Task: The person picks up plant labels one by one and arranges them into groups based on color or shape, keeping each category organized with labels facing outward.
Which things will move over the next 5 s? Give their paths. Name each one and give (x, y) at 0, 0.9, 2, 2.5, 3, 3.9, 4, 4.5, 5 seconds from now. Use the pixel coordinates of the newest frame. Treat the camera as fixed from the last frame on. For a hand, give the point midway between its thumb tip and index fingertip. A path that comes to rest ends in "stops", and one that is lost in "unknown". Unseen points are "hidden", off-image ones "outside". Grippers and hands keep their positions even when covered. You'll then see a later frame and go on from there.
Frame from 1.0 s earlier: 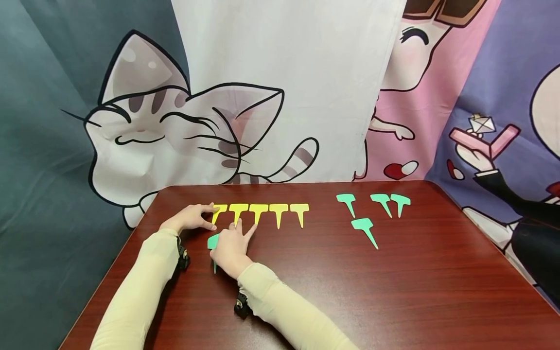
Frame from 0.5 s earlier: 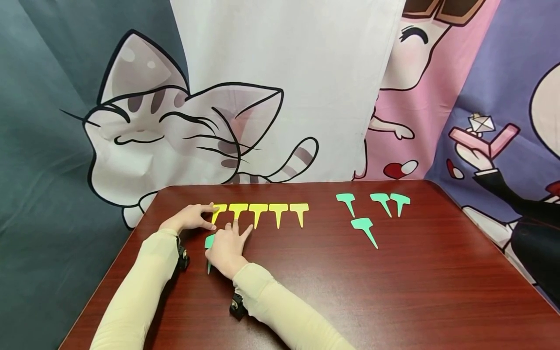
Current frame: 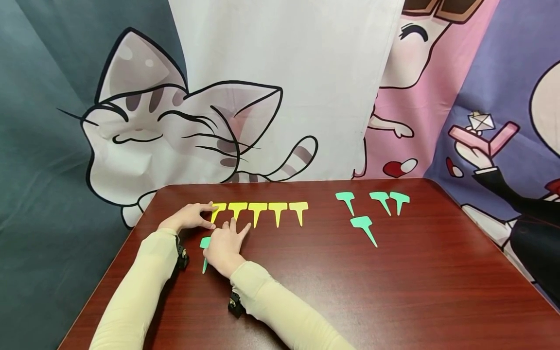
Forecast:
right hand: (207, 248) (217, 242) (257, 221) (274, 220) (291, 213) (330, 214) (335, 215) (358, 218) (367, 226)

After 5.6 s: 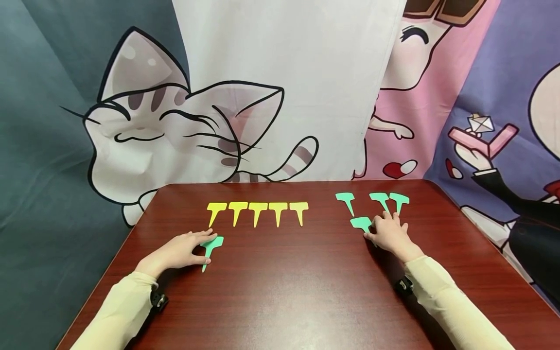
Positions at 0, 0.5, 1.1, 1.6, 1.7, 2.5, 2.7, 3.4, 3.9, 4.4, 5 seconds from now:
green T-shaped plant label: (364, 227) (364, 227) (364, 227) (364, 226) (364, 225) (364, 223) (364, 222) (361, 222) (350, 222) (333, 222) (318, 224)
right hand: (370, 233) (368, 236) (368, 236) (369, 235) (369, 235) (367, 233) (367, 232) (364, 231) (354, 230) (338, 231) (321, 234)

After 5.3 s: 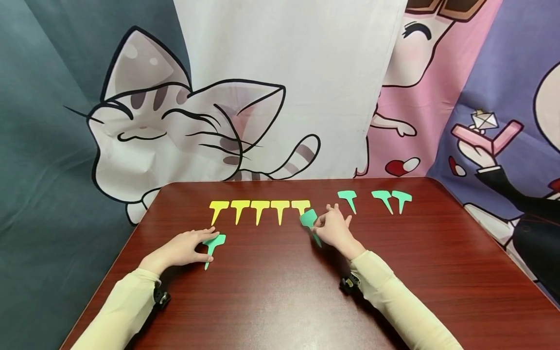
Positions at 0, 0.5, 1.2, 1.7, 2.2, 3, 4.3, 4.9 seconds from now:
green T-shaped plant label: (311, 225) (296, 228) (278, 230) (265, 235) (256, 237) (249, 240) (237, 243) (235, 245)
right hand: (313, 233) (300, 238) (282, 240) (269, 244) (261, 246) (253, 248) (239, 244) (237, 245)

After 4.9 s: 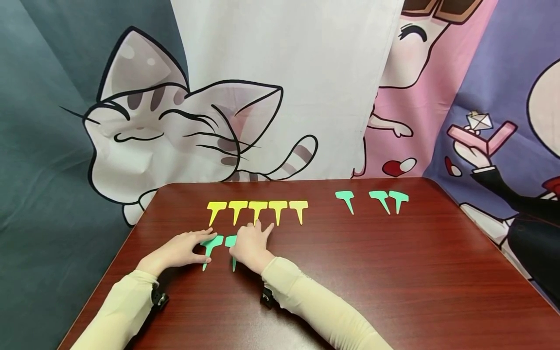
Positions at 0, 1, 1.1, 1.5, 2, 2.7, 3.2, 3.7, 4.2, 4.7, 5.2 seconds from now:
right hand: (235, 245) (247, 234) (250, 232) (265, 225) (283, 218) (312, 208) (329, 205) (342, 203) (349, 204) stops

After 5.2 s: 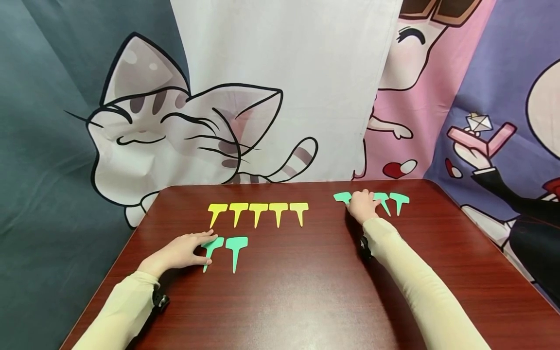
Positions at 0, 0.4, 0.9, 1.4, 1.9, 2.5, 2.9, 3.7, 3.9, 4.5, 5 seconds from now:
green T-shaped plant label: (345, 200) (346, 200) (346, 199) (346, 198) (347, 198) (346, 198) (342, 200) (327, 202) (324, 203) (318, 210) (311, 217)
right hand: (352, 204) (353, 204) (353, 207) (353, 207) (351, 209) (349, 208) (346, 211) (331, 213) (329, 214) (322, 222) (315, 230)

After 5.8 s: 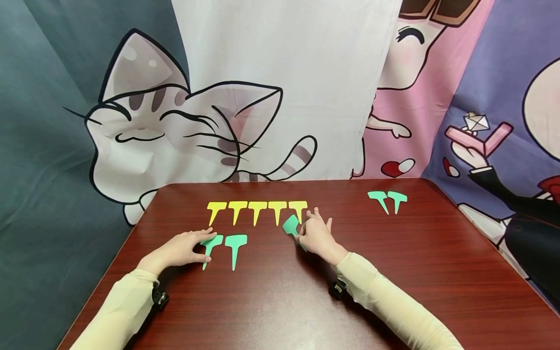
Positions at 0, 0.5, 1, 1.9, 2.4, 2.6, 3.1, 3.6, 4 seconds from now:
green T-shaped plant label: (293, 229) (283, 234) (276, 237) (262, 242) (259, 244) stops
right hand: (299, 243) (289, 247) (282, 249) (270, 254) (263, 256) (260, 256) stops

